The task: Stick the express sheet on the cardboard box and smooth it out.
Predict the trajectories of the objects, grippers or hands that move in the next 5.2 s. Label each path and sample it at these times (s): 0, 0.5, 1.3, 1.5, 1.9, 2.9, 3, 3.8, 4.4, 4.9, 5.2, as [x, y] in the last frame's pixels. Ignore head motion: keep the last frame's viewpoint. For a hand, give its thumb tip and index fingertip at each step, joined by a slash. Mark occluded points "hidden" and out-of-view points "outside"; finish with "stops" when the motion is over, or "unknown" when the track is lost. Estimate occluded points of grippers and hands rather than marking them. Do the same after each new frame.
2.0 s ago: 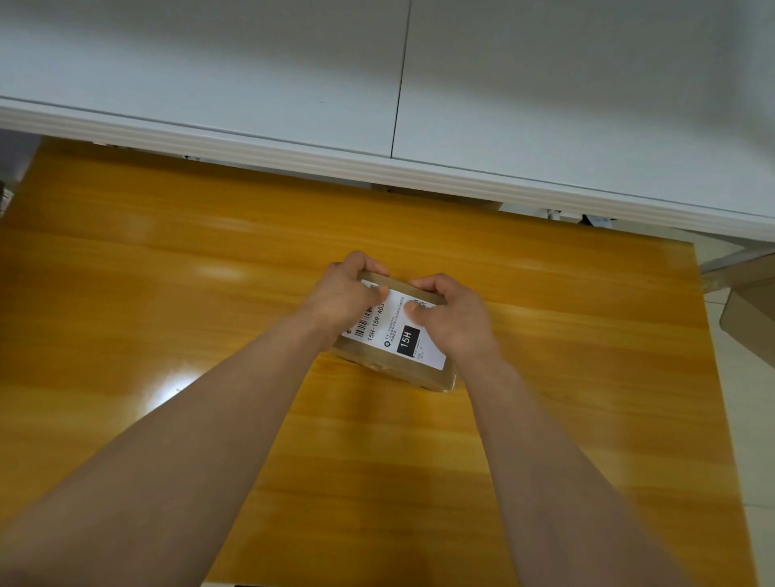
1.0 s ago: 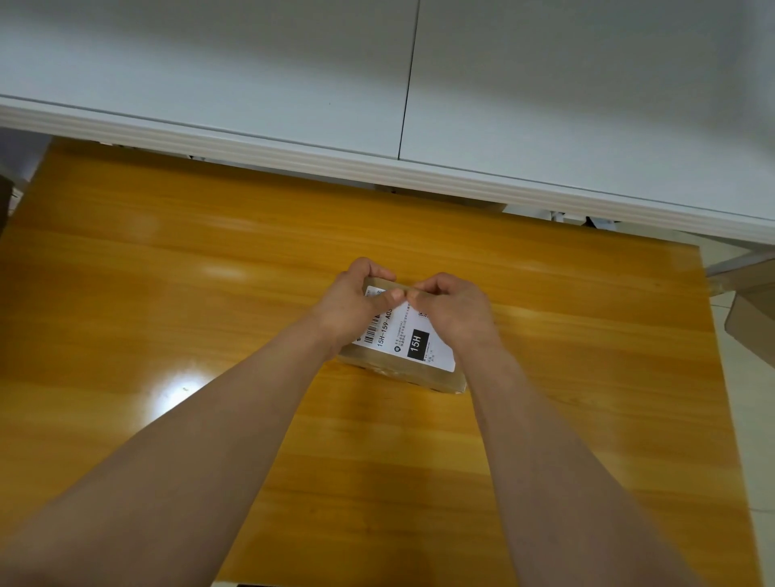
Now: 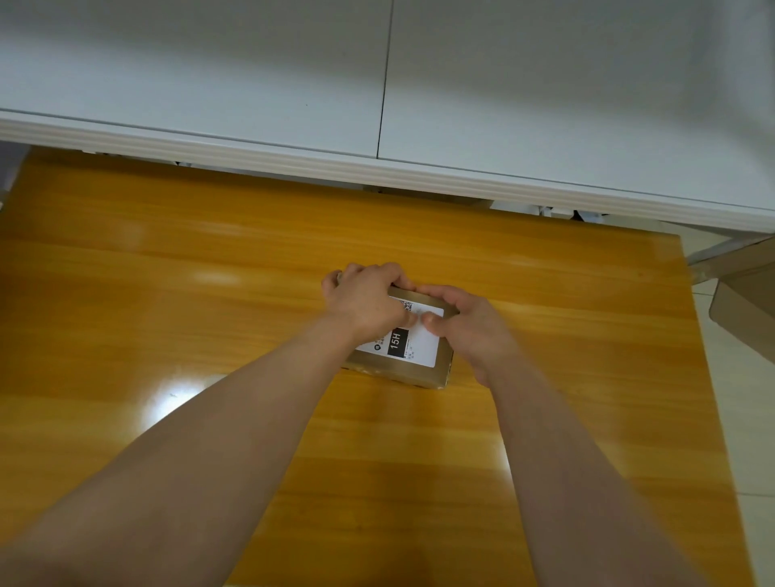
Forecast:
small cardboard box with white shipping label: [395, 333] [393, 335] [390, 327] [371, 317] [369, 331] [371, 340] [371, 340] [371, 344] [372, 344] [377, 348] [378, 322]
left hand: [413, 313]/[410, 287] [423, 308]/[410, 286] [405, 286]/[394, 279] [372, 271]/[348, 269] [356, 296]/[313, 242] [366, 308]/[367, 269] [364, 299]/[366, 270] [383, 340]/[366, 277] [382, 300]/[363, 276] [382, 295]/[356, 279] [353, 279]/[318, 284]
right hand: [424, 317]/[418, 289] [432, 303]/[420, 294] [432, 283]/[435, 270] [426, 291]/[454, 279] [396, 309]/[418, 269] [370, 323]/[388, 277] [376, 308]/[390, 278] [380, 336]/[393, 273] [396, 298]/[393, 275] [400, 288]/[391, 271] [397, 284]/[411, 264]

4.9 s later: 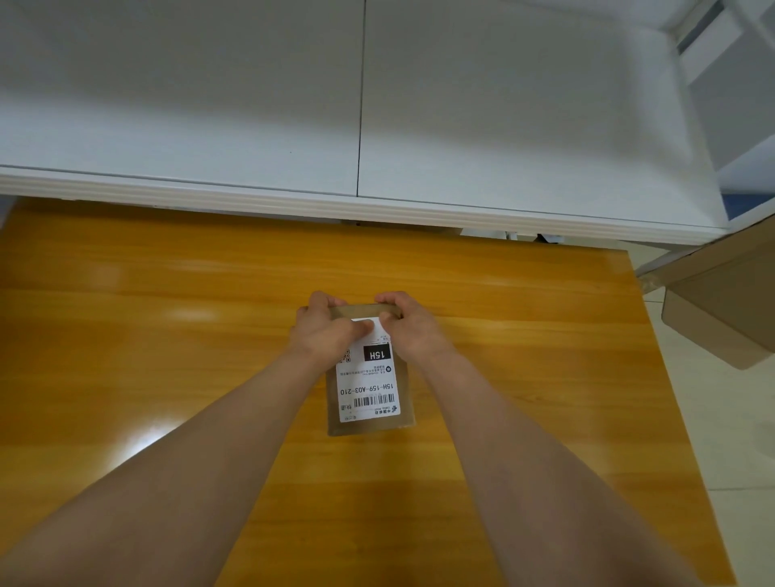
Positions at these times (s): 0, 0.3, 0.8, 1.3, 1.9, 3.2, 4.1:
small cardboard box with white shipping label: [367, 369] [366, 345] [367, 350] [363, 354] [365, 356] [371, 356] [374, 356]
left hand: [369, 319]/[343, 306] [341, 306]/[308, 313] [353, 360]/[339, 277] [352, 338]/[346, 295] [352, 304]/[343, 301] [385, 322]/[382, 313] [401, 329]/[378, 314]
right hand: [385, 312]/[375, 297] [382, 308]/[393, 290] [348, 345]/[374, 301] [346, 344]/[358, 308] [362, 321]/[358, 302] [402, 332]/[387, 314] [404, 348]/[389, 316]

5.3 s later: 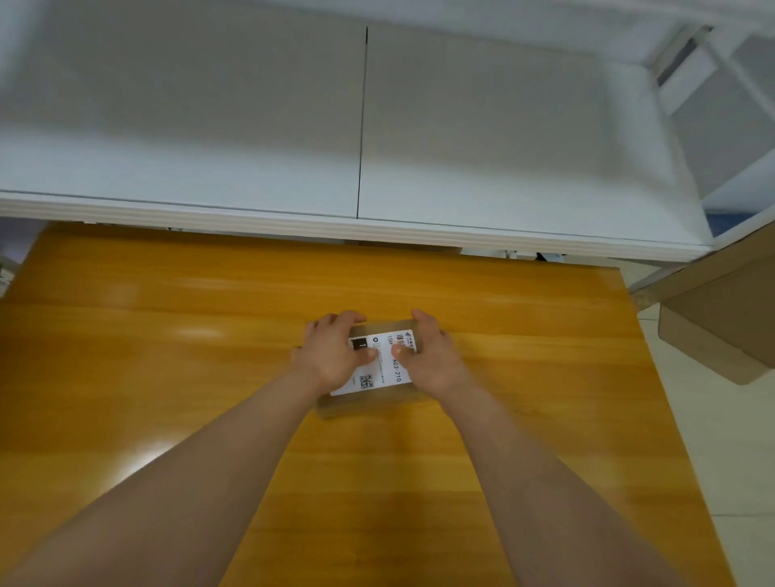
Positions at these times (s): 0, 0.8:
small cardboard box with white shipping label: [373, 366] [371, 400]
left hand: [375, 347]/[362, 313] [301, 366]/[278, 369]
right hand: [397, 343]/[416, 305] [416, 384]/[438, 383]

